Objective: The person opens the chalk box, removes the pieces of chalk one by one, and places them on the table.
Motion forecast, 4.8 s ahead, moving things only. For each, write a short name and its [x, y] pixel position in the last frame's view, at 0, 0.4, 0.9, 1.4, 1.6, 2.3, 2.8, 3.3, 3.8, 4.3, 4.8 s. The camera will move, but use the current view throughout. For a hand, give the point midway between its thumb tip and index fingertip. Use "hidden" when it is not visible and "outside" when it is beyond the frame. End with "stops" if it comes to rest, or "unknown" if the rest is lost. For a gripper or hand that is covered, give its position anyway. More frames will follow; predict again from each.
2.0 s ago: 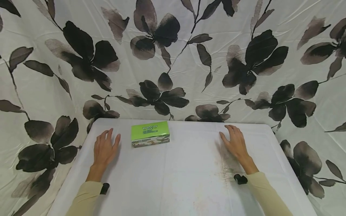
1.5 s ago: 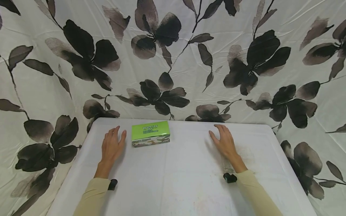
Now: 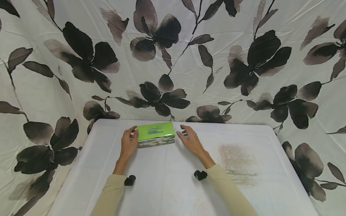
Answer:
green cardboard chalk box: [156, 134] [159, 134] [162, 135] [166, 137] [168, 138] [174, 143] [178, 144] [183, 145] stops
left hand: [132, 128] [136, 129] [139, 130] [144, 132] [146, 133] [152, 136] [156, 138] [160, 138] [161, 137] [165, 142] [167, 144]
right hand: [174, 128] [171, 129] [174, 130] [179, 133] [181, 134] [188, 139] [192, 142] [196, 143] [195, 139] [181, 140] [179, 144]

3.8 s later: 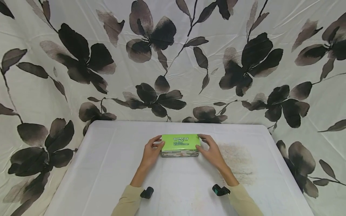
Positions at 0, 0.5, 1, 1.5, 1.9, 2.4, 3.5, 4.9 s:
left hand: [158, 138] [162, 143] [163, 145] stops
right hand: [191, 140] [178, 141] [176, 144] [177, 145] [177, 143] [178, 142] [196, 134] [193, 132]

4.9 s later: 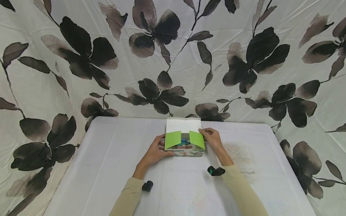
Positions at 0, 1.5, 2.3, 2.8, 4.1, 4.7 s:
left hand: [166, 143] [165, 144] [158, 146] [157, 149] [161, 152] [167, 151]
right hand: [195, 130] [194, 145] [201, 146] [203, 147] [199, 152] [194, 150]

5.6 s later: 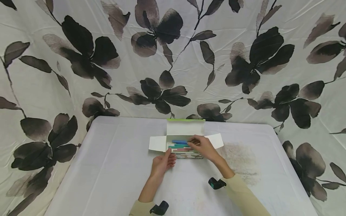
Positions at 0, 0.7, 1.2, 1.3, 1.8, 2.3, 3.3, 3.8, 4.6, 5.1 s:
pink chalk stick: [186, 149] [186, 149] [185, 150] [185, 149] [187, 145] [194, 136] [223, 129] [229, 139] [228, 149] [228, 149]
right hand: [183, 143] [181, 148] [181, 149] [181, 149] [183, 146] [191, 138] [218, 130] [223, 140] [223, 148] [225, 137]

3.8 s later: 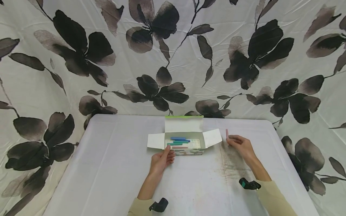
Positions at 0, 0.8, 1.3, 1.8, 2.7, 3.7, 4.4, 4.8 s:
pink chalk stick: [228, 136] [227, 146] stops
right hand: [222, 137] [222, 144] [224, 134] [214, 126] [183, 136] [172, 146] [172, 149] [172, 149]

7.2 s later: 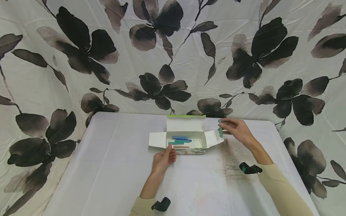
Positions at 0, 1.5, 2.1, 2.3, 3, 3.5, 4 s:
green chalk stick: [221, 129] [233, 144] stops
right hand: [215, 122] [226, 139] [225, 134] [224, 130] [204, 124] [188, 132] [175, 139]

